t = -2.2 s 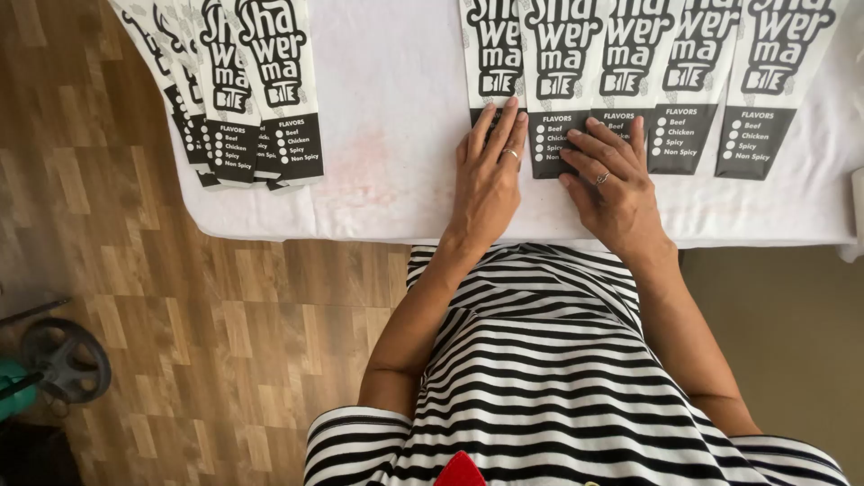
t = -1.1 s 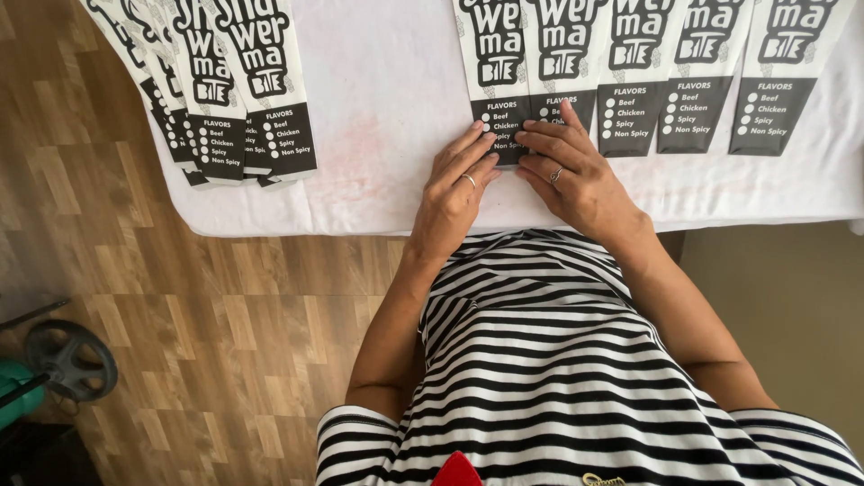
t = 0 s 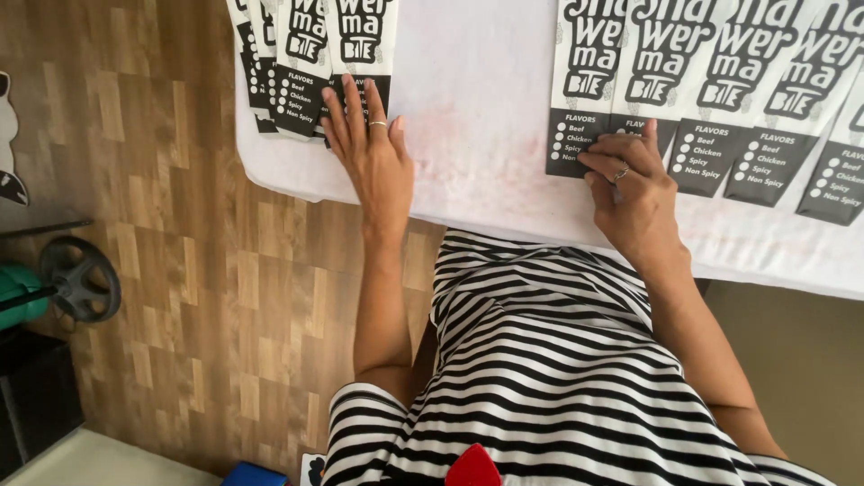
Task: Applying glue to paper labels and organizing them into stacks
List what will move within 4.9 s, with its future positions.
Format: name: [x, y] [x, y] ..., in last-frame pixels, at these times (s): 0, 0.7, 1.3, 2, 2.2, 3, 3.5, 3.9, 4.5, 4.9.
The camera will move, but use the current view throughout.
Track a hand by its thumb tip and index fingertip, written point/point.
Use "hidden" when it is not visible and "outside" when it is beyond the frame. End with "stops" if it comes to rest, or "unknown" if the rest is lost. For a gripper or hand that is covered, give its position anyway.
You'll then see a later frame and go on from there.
black and white shawarma paper label: [360, 27] [526, 41] [527, 52] stops
black and white shawarma paper label: [306, 24] [306, 24] [306, 24] [306, 24] [306, 24] [465, 63] [466, 50] stops
left hand: [399, 118]/[368, 82] [528, 145]/[534, 114] [511, 172]/[513, 157] [516, 159]/[509, 144] [455, 155]/[480, 136] [453, 147]/[478, 105] [466, 148]/[461, 134] [453, 161]/[453, 155] [450, 148]/[446, 144] [387, 93]/[322, 60]
right hand: [596, 168]/[582, 155] [595, 172]/[579, 159] [517, 174]/[525, 166] [522, 160]/[529, 161] [523, 160]/[527, 159] [524, 162]/[519, 156] [518, 163]/[506, 153] [468, 163]/[473, 159] [475, 151]/[476, 157] [475, 154]/[476, 158]

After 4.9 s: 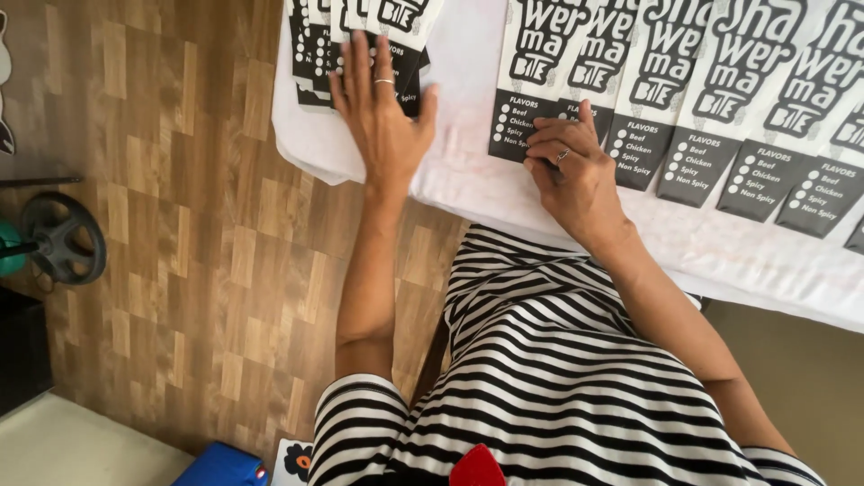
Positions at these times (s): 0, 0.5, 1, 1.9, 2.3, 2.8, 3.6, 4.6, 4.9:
black and white shawarma paper label: [401, 11] [385, 4] [486, 41] [485, 39] [486, 38] [481, 38] [486, 32] stops
black and white shawarma paper label: hidden hidden hidden hidden hidden hidden [357, 12] [424, 32] [425, 30]
left hand: [438, 80]/[378, 37] [390, 62]/[372, 45] [475, 119]/[457, 94] [453, 162]/[455, 135] [451, 148]/[457, 132] [453, 133]/[452, 128] [354, 64]/[359, 68] [395, 144]/[392, 119] [395, 131]/[396, 117]
right hand: [527, 154]/[530, 158] [527, 156]/[531, 158] [529, 156]/[519, 152] [474, 166]/[479, 156] [469, 152]/[475, 154] [473, 141]/[476, 142] [476, 145]/[477, 143] [424, 144]/[425, 138] [408, 138]/[418, 132]

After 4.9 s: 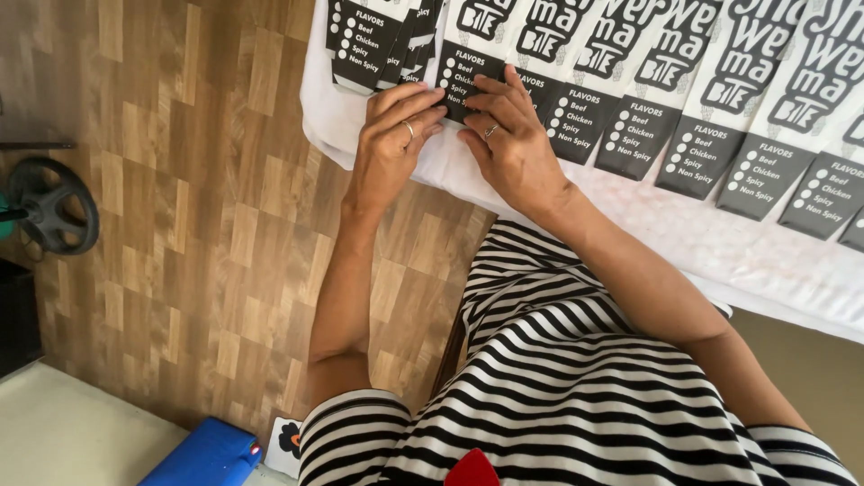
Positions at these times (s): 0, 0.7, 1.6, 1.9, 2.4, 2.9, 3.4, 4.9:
left hand: [440, 121]/[445, 106] [458, 111]/[446, 101] [702, 154]/[723, 148] outside outside outside outside outside
right hand: [455, 130]/[467, 124] [468, 108]/[473, 114] outside outside outside outside outside outside

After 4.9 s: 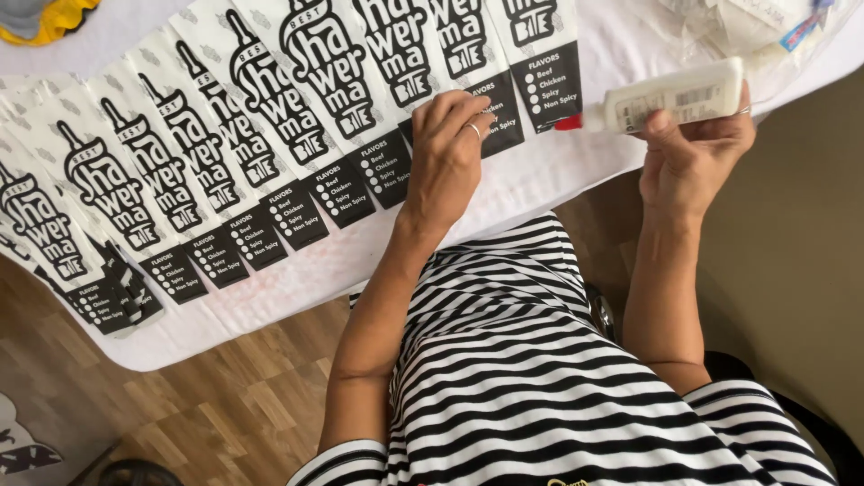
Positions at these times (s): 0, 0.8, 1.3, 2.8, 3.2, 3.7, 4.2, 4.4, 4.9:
white glue bottle with red tip: [664, 101] [595, 110] [558, 121] [513, 139] [547, 128] [462, 155] [463, 155] [476, 151] [475, 155]
left hand: [487, 120]/[491, 116] [506, 153]/[491, 124] [468, 135]/[491, 121] [438, 165]/[436, 155] [426, 162]/[435, 158] [404, 210]/[386, 179] [402, 202]/[384, 182] [403, 198]/[386, 181] [363, 195]/[387, 181]
right hand: [656, 113]/[698, 94] [573, 133]/[623, 111] [540, 143]/[585, 121] [500, 161]/[536, 134] [534, 148]/[575, 128] [450, 178]/[483, 148] [454, 180]/[484, 149] [467, 173]/[507, 147] [467, 178]/[499, 147]

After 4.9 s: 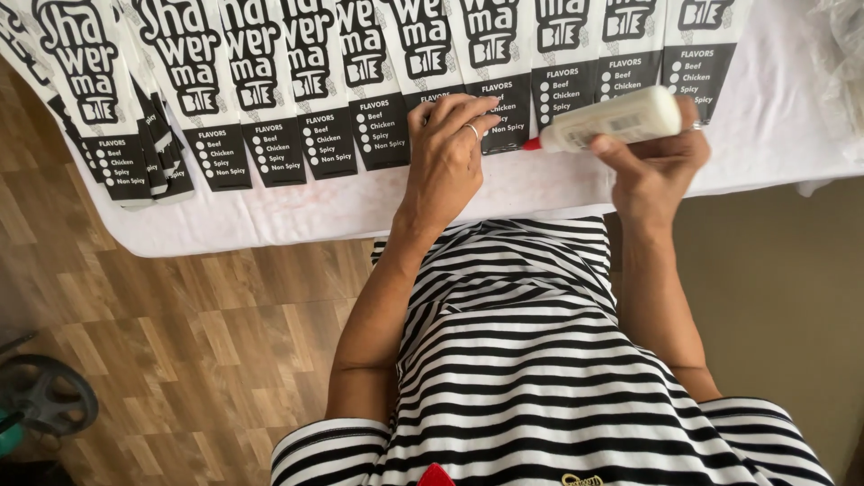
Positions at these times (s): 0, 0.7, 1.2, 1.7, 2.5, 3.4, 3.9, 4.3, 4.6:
white glue bottle with red tip: [610, 121] [501, 125] [540, 118] [538, 121] [403, 134] [455, 128] [382, 134] [339, 140] [387, 128]
left hand: [469, 129]/[500, 122] [449, 179]/[437, 129] [445, 153]/[439, 132] [410, 142]/[438, 128] [388, 186]/[373, 142] [360, 158]/[374, 141] [327, 181]/[316, 156] [330, 195]/[314, 155] [329, 173]/[316, 157]
right hand: [594, 142]/[639, 121] [486, 144]/[518, 117] [525, 139]/[576, 123] [526, 142]/[560, 119] [392, 159]/[417, 122] [442, 151]/[474, 124] [371, 155]/[399, 122] [327, 163]/[344, 125] [375, 152]/[411, 124]

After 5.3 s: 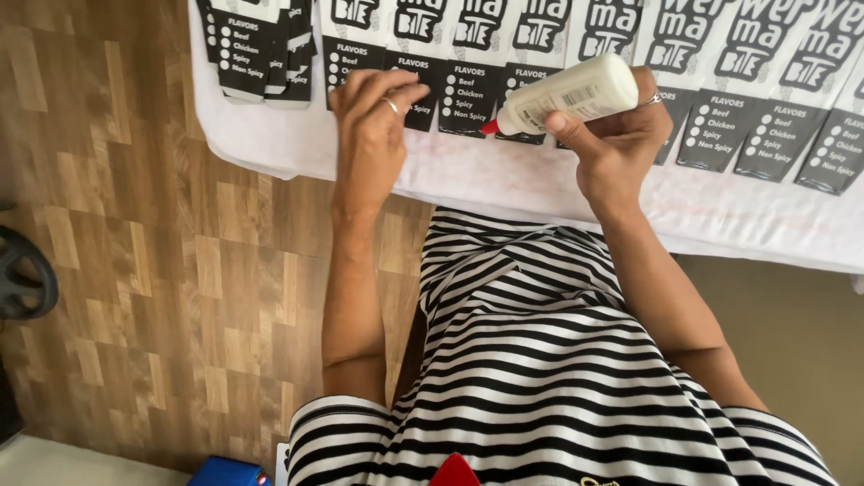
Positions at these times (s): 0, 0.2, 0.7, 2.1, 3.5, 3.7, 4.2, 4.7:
white glue bottle with red tip: [567, 97] [506, 87] [423, 81] [406, 66] [358, 72] [440, 73] outside outside
left hand: [394, 105]/[421, 83] [404, 118]/[398, 101] [393, 142]/[398, 101] [340, 98]/[335, 79] [310, 111]/[331, 78] [309, 114]/[340, 79] [545, 57]/[557, 39] [814, 188]/[854, 173]
right hand: [549, 115]/[598, 109] [489, 110]/[517, 89] [404, 104]/[441, 73] [397, 88]/[426, 64] [348, 93]/[379, 64] [426, 97]/[450, 75] outside outside

